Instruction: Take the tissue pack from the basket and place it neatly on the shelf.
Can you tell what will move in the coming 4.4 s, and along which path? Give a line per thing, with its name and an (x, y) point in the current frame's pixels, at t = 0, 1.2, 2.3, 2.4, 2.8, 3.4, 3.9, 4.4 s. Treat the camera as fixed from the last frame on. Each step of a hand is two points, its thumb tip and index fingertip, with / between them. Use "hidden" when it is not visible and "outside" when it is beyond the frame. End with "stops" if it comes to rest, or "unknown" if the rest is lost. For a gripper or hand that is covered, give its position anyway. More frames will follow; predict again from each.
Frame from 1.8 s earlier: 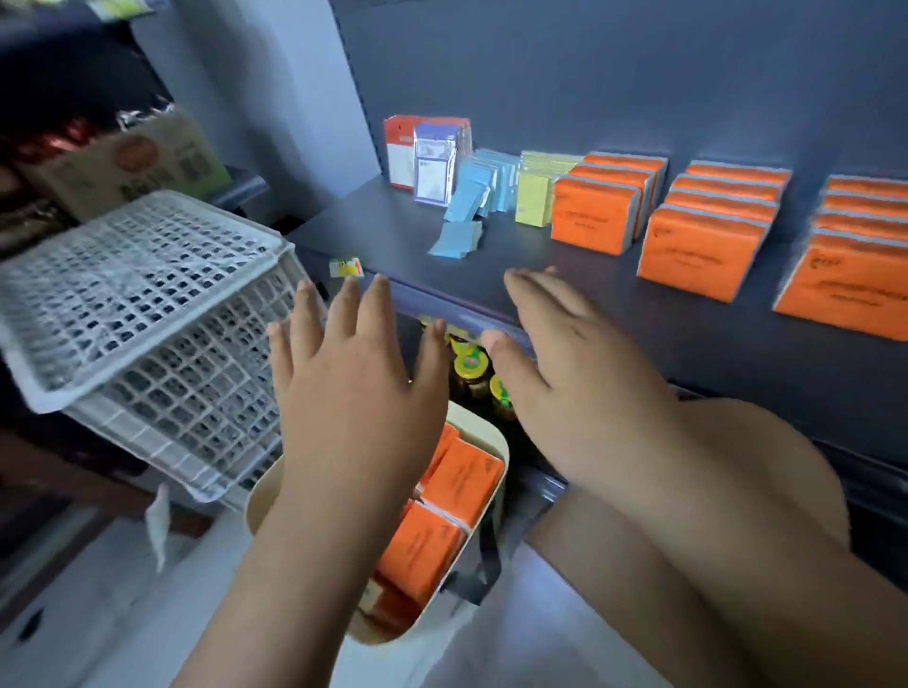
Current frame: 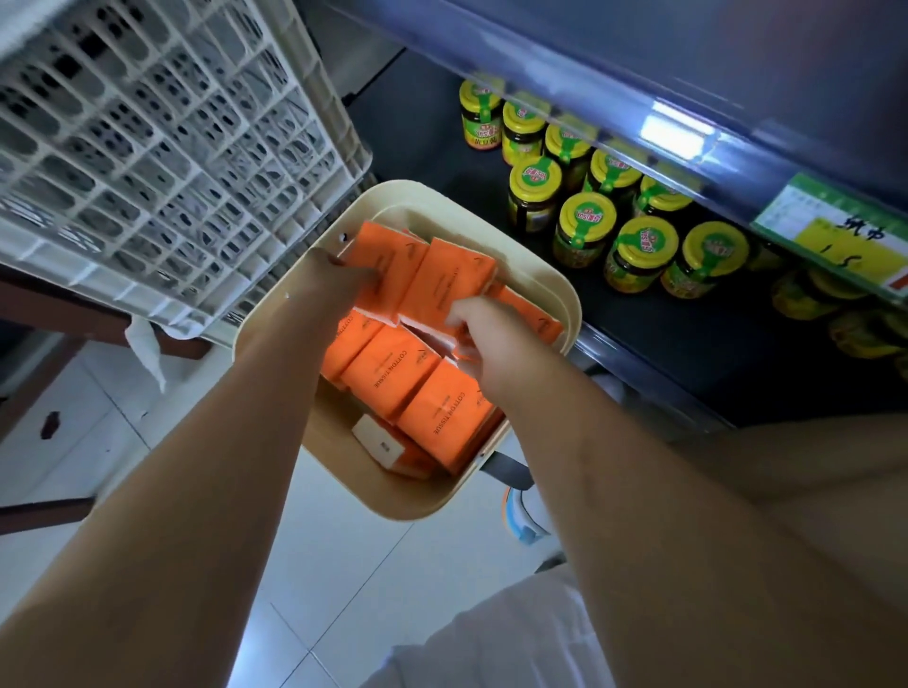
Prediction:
orange tissue pack: (448, 285) (476, 215) outside outside outside outside outside outside
orange tissue pack: (384, 265) (404, 275) outside outside outside outside outside outside
left hand: (375, 274)/(355, 275) (400, 302)/(398, 267) outside outside outside outside outside outside
right hand: (442, 321)/(449, 324) (475, 268)/(489, 252) outside outside outside outside outside outside

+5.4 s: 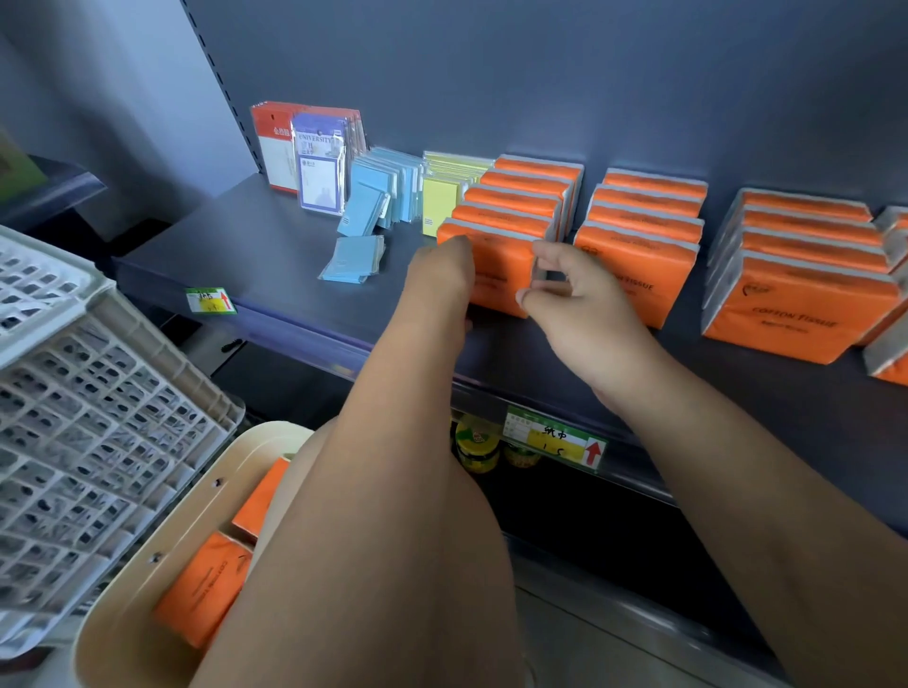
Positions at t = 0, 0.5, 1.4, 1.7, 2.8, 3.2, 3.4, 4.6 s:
orange tissue pack: hidden hidden outside outside (268, 673) outside outside outside
orange tissue pack: hidden hidden outside outside outside (329, 664) (301, 622) (702, 292)
left hand: (464, 248)/(463, 259) (456, 237)/(440, 248) (136, 507)/(121, 502) (210, 600)/(196, 595) (339, 645)/(319, 625) (313, 612)/(300, 593) (279, 570)/(277, 549) (676, 260)/(660, 260)
right hand: (520, 288)/(531, 240) (517, 269)/(534, 235) (182, 485)/(232, 470) (298, 581)/(316, 573) (316, 575)/(342, 513) (294, 555)/(320, 546) (256, 526)/(283, 484) outside

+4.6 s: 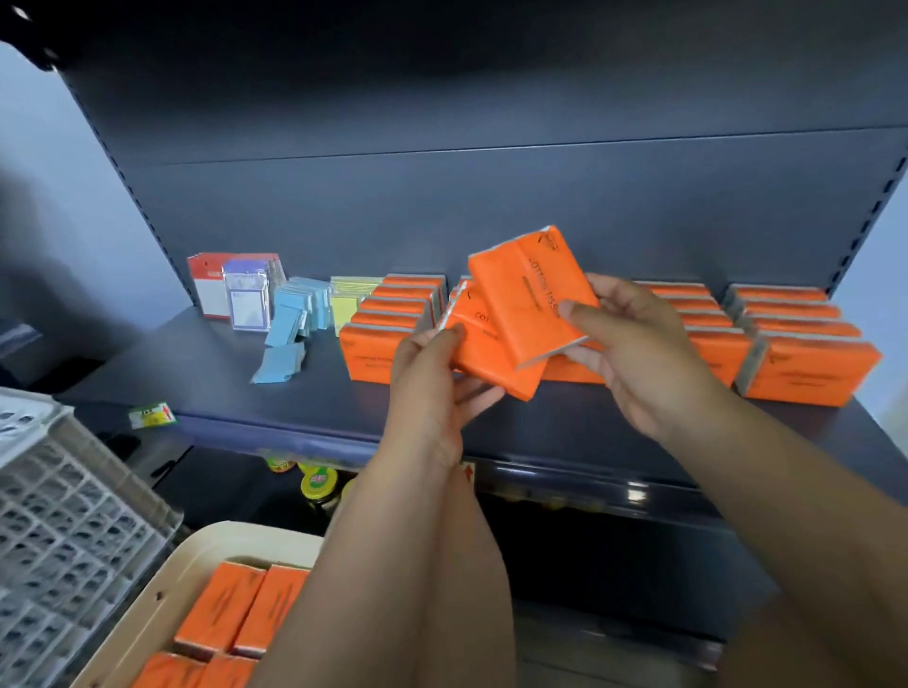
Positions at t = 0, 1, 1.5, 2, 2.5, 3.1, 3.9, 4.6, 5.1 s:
orange tissue pack: (535, 294) (489, 343) (479, 349) (510, 321) (586, 341) (596, 362) (584, 364) (578, 377) (578, 377)
orange tissue pack: (490, 348) (443, 355) (438, 355) (464, 361) stops
left hand: (461, 332)/(460, 333) (430, 346)/(437, 349) (432, 334)/(443, 342) (430, 338)/(434, 350) (505, 349)/(516, 342) (571, 375)/(575, 367) (581, 376)/(567, 343) (201, 483)/(152, 432) outside
right hand: (564, 309)/(561, 284) (523, 363)/(515, 323) (510, 365)/(501, 324) (537, 345)/(536, 302) (610, 353)/(611, 304) (616, 374)/(619, 335) (601, 350)/(623, 306) (234, 468)/(271, 388) (168, 678)/(206, 633)

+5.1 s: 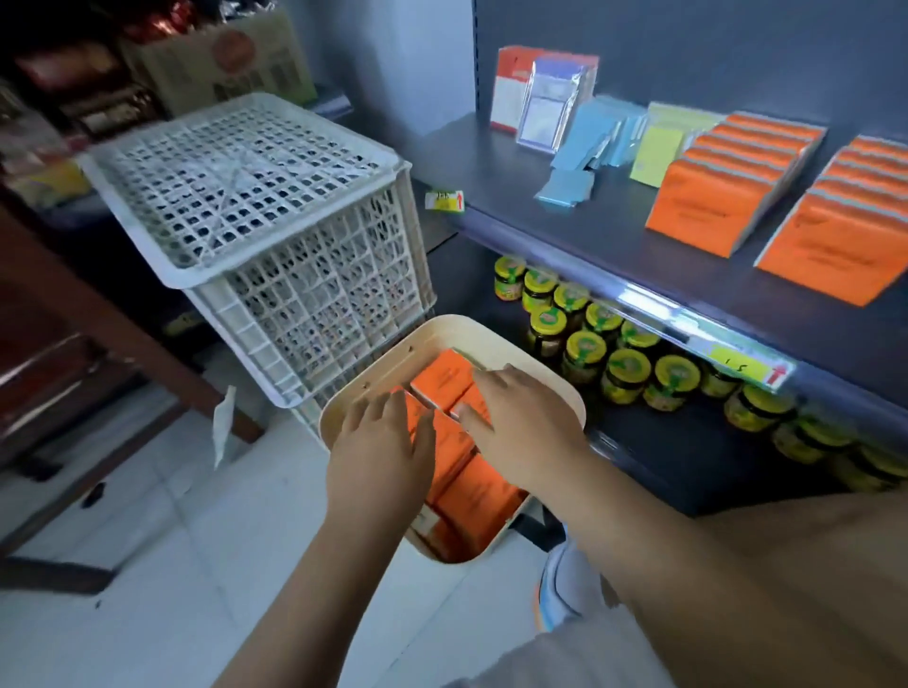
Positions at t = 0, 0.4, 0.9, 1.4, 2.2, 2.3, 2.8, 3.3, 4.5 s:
orange tissue pack: (448, 447) (448, 447) (445, 443) (451, 458) (455, 457) (456, 446) (511, 387) (862, 284) outside
orange tissue pack: (534, 429) (534, 429) (510, 429) (505, 452) (499, 416) (500, 403) (565, 335) outside outside
left hand: (423, 416)/(403, 413) (457, 444)/(440, 448) (447, 450)/(425, 425) (478, 476)/(426, 431) (457, 441)/(441, 436) (456, 431)/(442, 428) (493, 367)/(492, 354) (828, 267)/(826, 196) outside
right hand: (460, 405)/(478, 390) (481, 445)/(496, 451) (514, 445)/(526, 417) (517, 445)/(514, 413) (500, 405)/(517, 369) (504, 406)/(527, 364) (582, 328)/(583, 300) outside outside

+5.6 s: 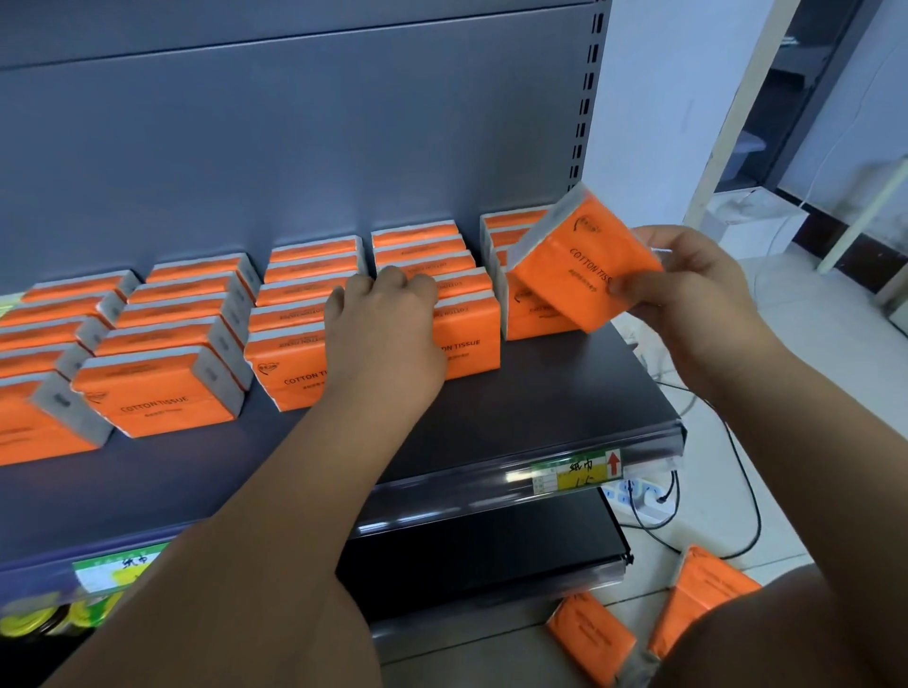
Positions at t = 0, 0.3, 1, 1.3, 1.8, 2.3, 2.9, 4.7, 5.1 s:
orange tissue pack: (583, 258) (582, 314) (569, 322) (562, 321) stops
left hand: (413, 333)/(428, 291) (528, 320)/(530, 279) (564, 367)/(557, 326) (556, 368)/(546, 310) (507, 326)/(478, 278) outside outside outside outside
right hand: (622, 296)/(624, 249) (621, 329)/(601, 286) (603, 318)/(591, 271) (601, 307)/(591, 265) (514, 316)/(516, 282) (28, 495)/(128, 454) outside outside outside

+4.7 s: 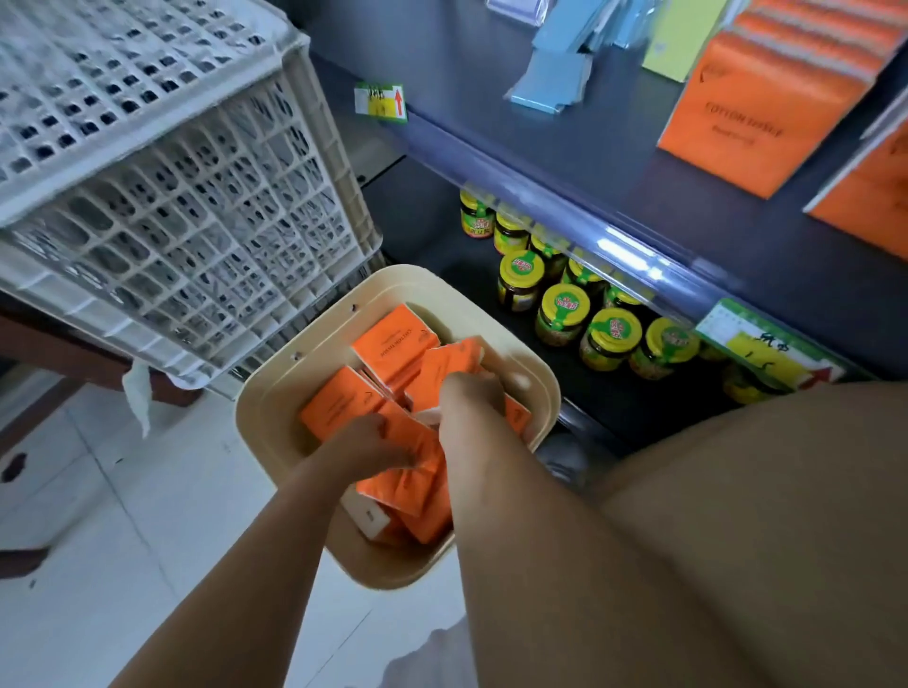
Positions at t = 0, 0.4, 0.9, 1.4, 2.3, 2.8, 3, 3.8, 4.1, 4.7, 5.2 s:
orange tissue pack: (402, 458) (359, 397) (504, 315) outside hidden outside outside outside outside outside outside
orange tissue pack: (445, 374) (424, 336) (729, 207) hidden hidden outside outside hidden hidden hidden hidden
left hand: (420, 462)/(394, 436) (355, 400)/(341, 382) (427, 271)/(449, 249) outside outside outside outside outside outside outside outside
right hand: (463, 365)/(467, 376) (454, 329)/(457, 322) (759, 197)/(826, 125) unknown

